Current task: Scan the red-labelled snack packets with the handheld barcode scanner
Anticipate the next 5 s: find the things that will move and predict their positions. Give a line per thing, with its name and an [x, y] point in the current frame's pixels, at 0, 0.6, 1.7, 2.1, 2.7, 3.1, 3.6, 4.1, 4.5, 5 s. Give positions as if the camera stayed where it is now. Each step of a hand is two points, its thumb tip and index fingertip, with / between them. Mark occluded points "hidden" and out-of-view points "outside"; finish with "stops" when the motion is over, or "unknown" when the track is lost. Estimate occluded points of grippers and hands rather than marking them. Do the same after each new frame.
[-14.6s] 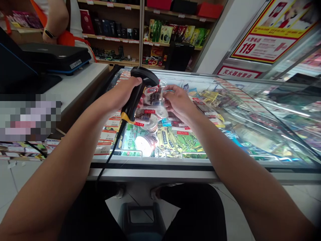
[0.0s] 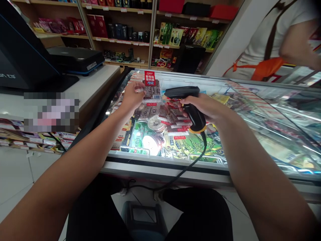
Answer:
red-labelled snack packet: [150, 89] [132, 100] [125, 99] [125, 99] hidden hidden hidden hidden hidden hidden
red-labelled snack packet: hidden hidden [158, 98] [150, 87] [133, 101] [133, 101] hidden hidden hidden hidden
red-labelled snack packet: hidden hidden hidden hidden [172, 113] [170, 114] [151, 90] [145, 87] [140, 101] [133, 101]
left hand: [146, 93]/[145, 87] [133, 101]/[130, 97] [155, 99]/[152, 98] [146, 92]/[140, 90] [131, 96]/[128, 88] [167, 111]/[160, 119] [149, 93]/[148, 85] [143, 89]/[143, 82] [144, 103]/[142, 99] [165, 112]/[160, 107]
right hand: [178, 103]/[177, 102] [186, 100]/[188, 100] [177, 102]/[174, 101] [175, 101]/[179, 104] [182, 98]/[187, 106] unknown

